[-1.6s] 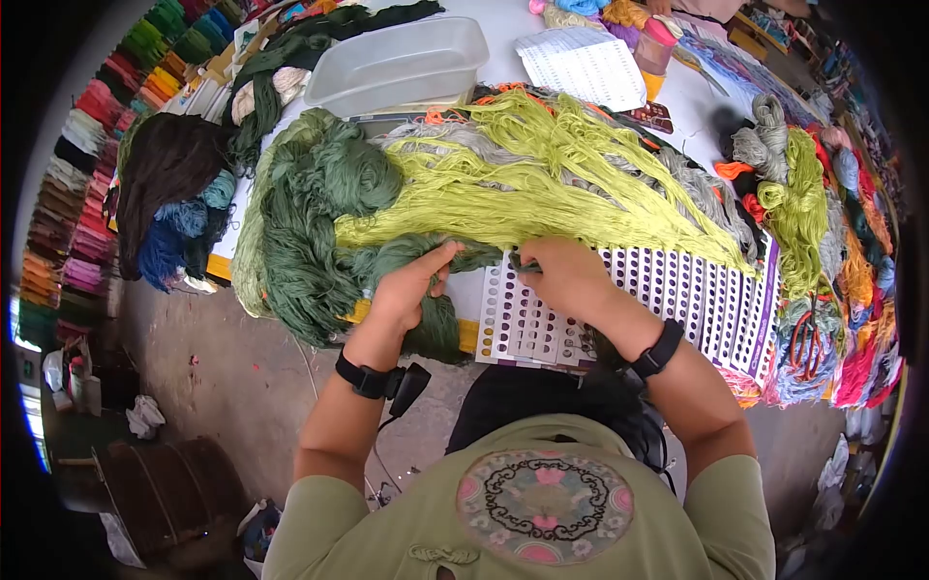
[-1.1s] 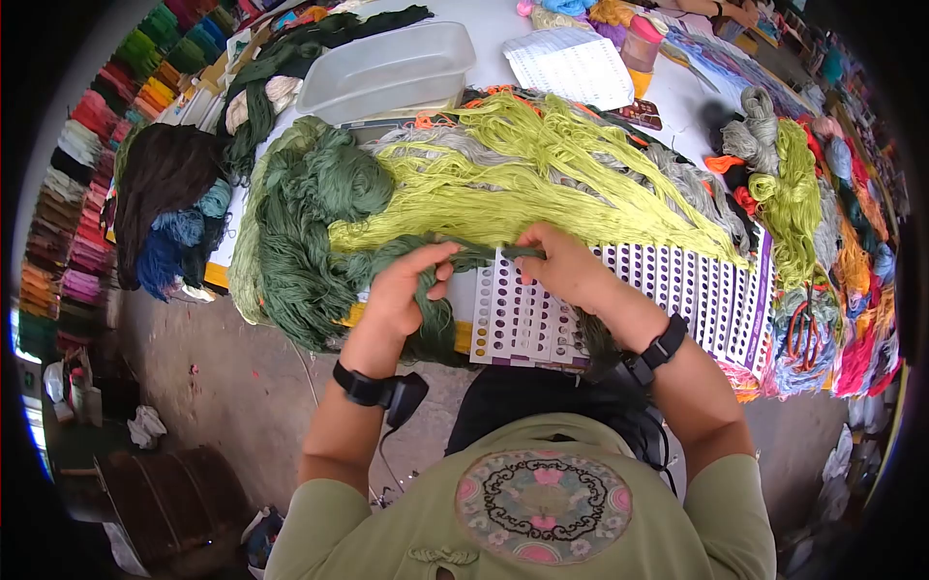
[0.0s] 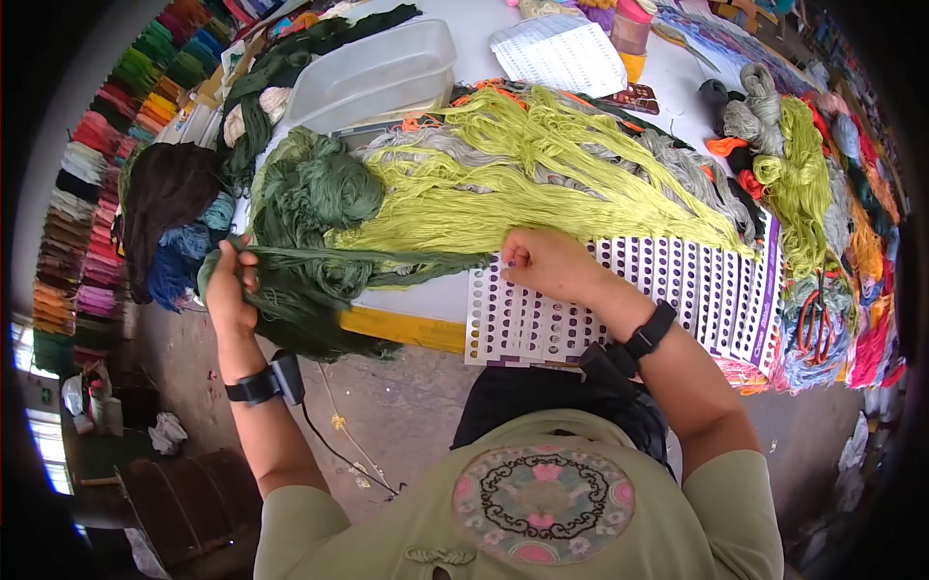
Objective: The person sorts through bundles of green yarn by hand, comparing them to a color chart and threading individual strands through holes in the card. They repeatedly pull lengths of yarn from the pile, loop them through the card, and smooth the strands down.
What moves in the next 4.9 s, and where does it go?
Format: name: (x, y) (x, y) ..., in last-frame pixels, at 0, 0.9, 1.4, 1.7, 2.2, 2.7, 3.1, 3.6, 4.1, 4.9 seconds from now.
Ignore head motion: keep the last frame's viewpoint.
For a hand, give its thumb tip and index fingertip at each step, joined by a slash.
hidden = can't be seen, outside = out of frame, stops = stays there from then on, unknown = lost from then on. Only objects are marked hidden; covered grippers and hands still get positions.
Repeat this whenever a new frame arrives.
dark green yarn hank: (283, 307) (449, 304) (447, 299) (449, 300) (451, 304) (452, 304) (451, 307) (453, 303) stops
left hand: (230, 241)/(245, 249) (452, 246)/(512, 238) (460, 256)/(507, 252) (427, 244)/(502, 243) (472, 260)/(515, 243) (474, 263)/(510, 255) (440, 253)/(505, 252) (433, 251)/(494, 257) (459, 264)/(510, 255) (506, 286)/(514, 268)
right hand: (508, 275)/(514, 261) (511, 285)/(506, 286) (529, 267)/(515, 273) (531, 260)/(515, 266) (514, 280)/(503, 275) (519, 281)/(513, 279) (525, 272)/(514, 272) (526, 275)/(518, 276) (516, 287)/(508, 287) (532, 275)/(522, 281)

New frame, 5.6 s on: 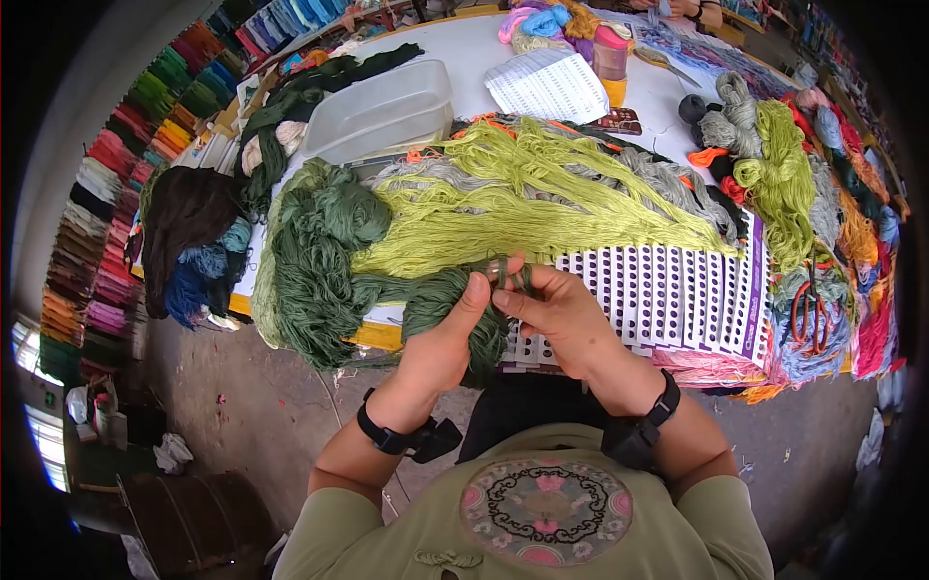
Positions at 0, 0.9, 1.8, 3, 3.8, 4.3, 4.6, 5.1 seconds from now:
left hand: (472, 271)/(508, 261) (481, 282)/(493, 276) (490, 294)/(504, 280) (446, 278)/(482, 302) (491, 281)/(512, 267) (479, 271)/(506, 264) (480, 273)/(513, 266) (466, 270)/(518, 268)
right hand: (501, 295)/(494, 285) (517, 282)/(496, 279) (526, 293)/(503, 300) (539, 283)/(528, 305) (519, 294)/(515, 291) (531, 274)/(520, 277) (521, 284)/(516, 285) (510, 302)/(510, 310)

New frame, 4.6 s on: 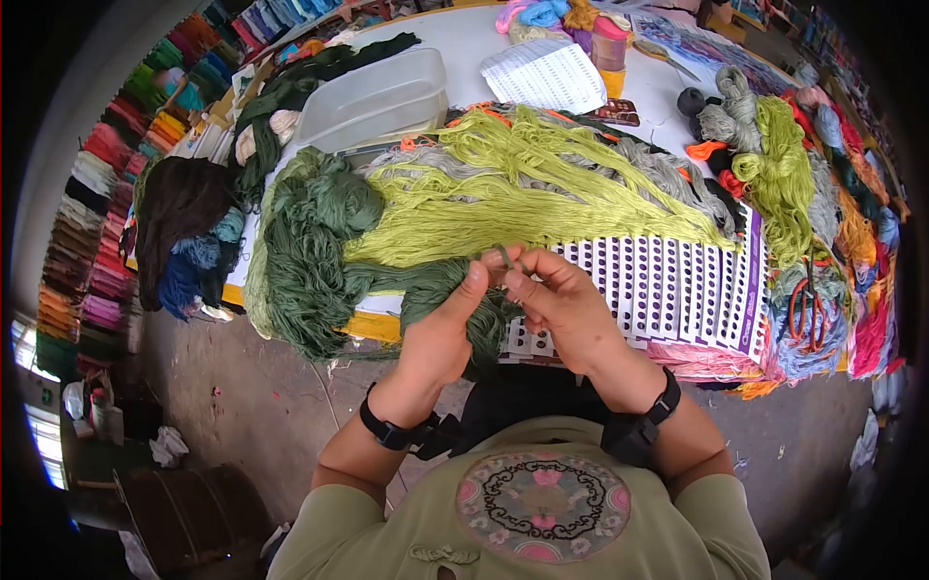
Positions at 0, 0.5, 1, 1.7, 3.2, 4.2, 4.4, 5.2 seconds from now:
dark green yarn hank: (453, 297) (454, 302) (451, 301) (456, 301) (459, 302) (437, 341) (429, 375) (425, 457)
left hand: (472, 262)/(506, 254) (457, 258)/(511, 256) (448, 261)/(499, 271) (473, 268)/(512, 271) (469, 270)/(512, 268) (466, 319)/(483, 321) (461, 355)/(480, 359) (458, 450)/(497, 437)
right hand: (514, 273)/(508, 274) (502, 291)/(503, 299) (526, 270)/(520, 275) (515, 286)/(499, 273) (514, 294)/(507, 280) (532, 319)/(524, 312) (536, 356)/(528, 355) (558, 459)/(562, 449)

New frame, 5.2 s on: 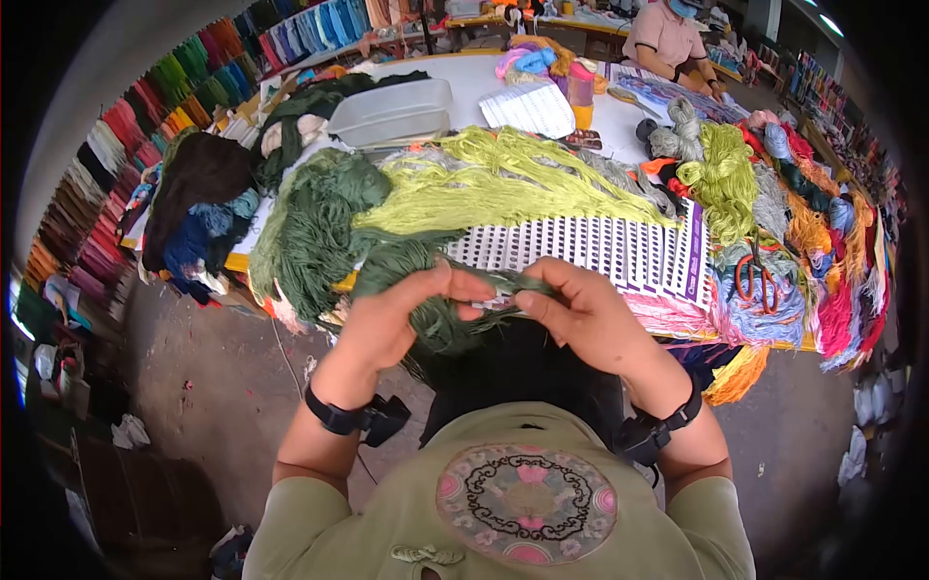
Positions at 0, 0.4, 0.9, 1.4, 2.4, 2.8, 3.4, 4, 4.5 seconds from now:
dark green yarn hank: (418, 287) (454, 268) (400, 236) (336, 215) (435, 228) (360, 234) (409, 237) (433, 239) (400, 244)
length of dark green yarn: hidden (527, 235) (491, 227) (544, 185) (587, 178) (577, 211) (578, 202) (593, 215) (577, 213)
left hand: (446, 267)/(475, 277) (489, 254)/(497, 253) (366, 188)/(380, 196) (196, 240)/(202, 237) (484, 225)/(492, 238) (329, 182)/(348, 176) (466, 222)/(465, 232) (474, 229)/(472, 244) (429, 221)/(432, 225)
right hand: (523, 296)/(526, 297) (539, 238)/(534, 249) (557, 244)/(560, 247) (729, 211)/(730, 217) (504, 208)/(501, 208) (643, 110)/(633, 112) (485, 193)/(487, 197) (483, 215)/(487, 212) (486, 221)/(490, 220)

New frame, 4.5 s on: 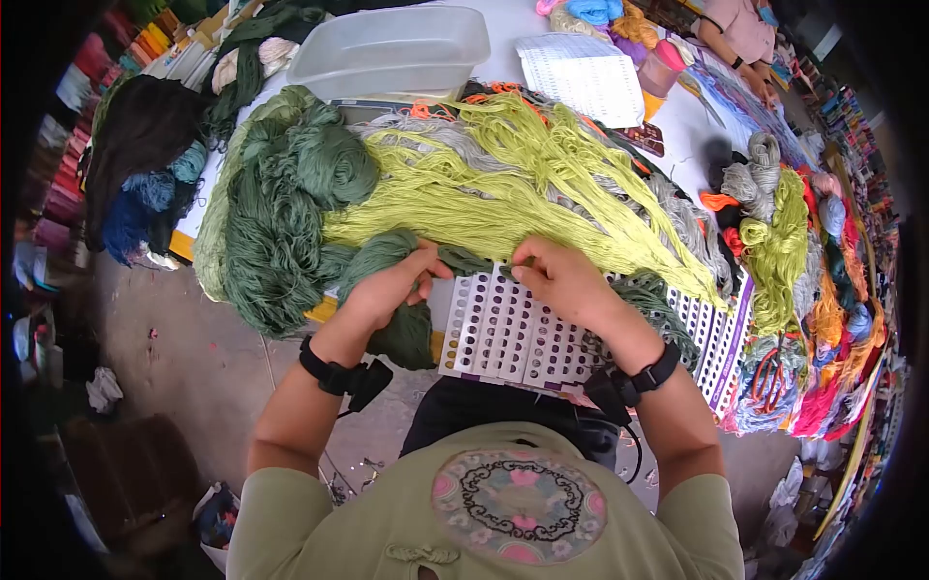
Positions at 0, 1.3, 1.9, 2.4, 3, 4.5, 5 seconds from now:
dark green yarn hank: (389, 283) (275, 286) (374, 344) (336, 335) (319, 328) (445, 291) (385, 309)
length of dark green yarn: (643, 302) (365, 249) hidden hidden hidden hidden hidden
length of dark green yarn: hidden hidden (453, 303) (545, 331) (693, 337) (674, 314) (473, 259)
left hand: (433, 252)/(437, 255) (218, 217)/(221, 233) (274, 294)/(419, 259) (201, 222)/(236, 222) (292, 229)/(320, 205) (498, 259)/(511, 269) (384, 227)/(382, 246)
right hand: (519, 274)/(523, 268) (514, 290)/(528, 274) (469, 279)/(459, 276) (732, 268)/(728, 250) (742, 269)/(739, 256) (537, 276)/(542, 265) (529, 290)/(541, 266)

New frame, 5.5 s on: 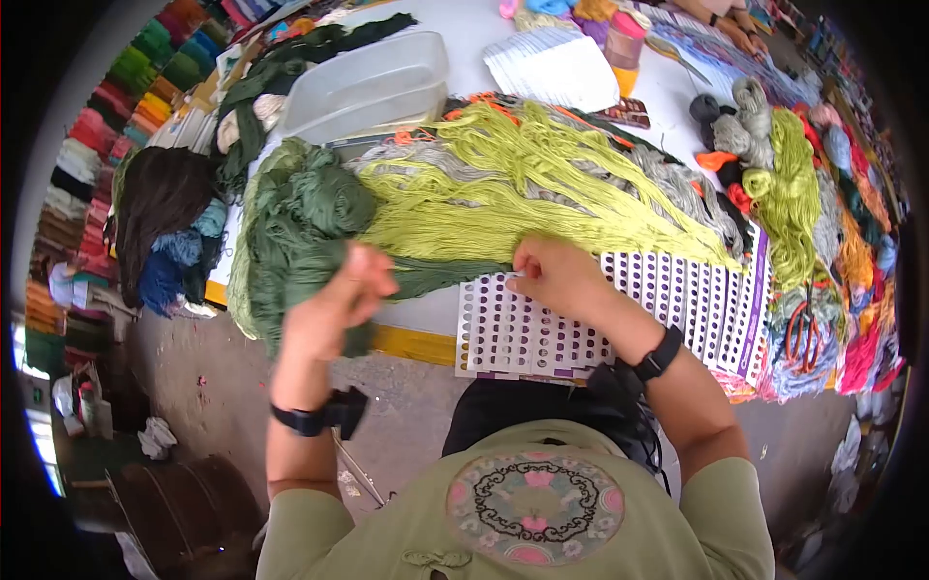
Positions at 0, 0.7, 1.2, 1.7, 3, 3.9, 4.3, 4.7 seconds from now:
dark green yarn hank: (322, 290) (438, 311) stops
left hand: (356, 246)/(383, 259) (430, 237)/(507, 236) (427, 244)/(504, 246) (457, 254)/(500, 248) (435, 257)/(495, 247) (472, 274)/(486, 257) (463, 272)/(477, 270) (477, 282)/(479, 264)
right hand: (517, 286)/(526, 267) (506, 271)/(494, 277) (504, 274)/(494, 278) (505, 273)/(497, 279) (515, 266)/(500, 268) (503, 280)/(485, 269) (507, 280)/(491, 274) (506, 284)/(491, 277)

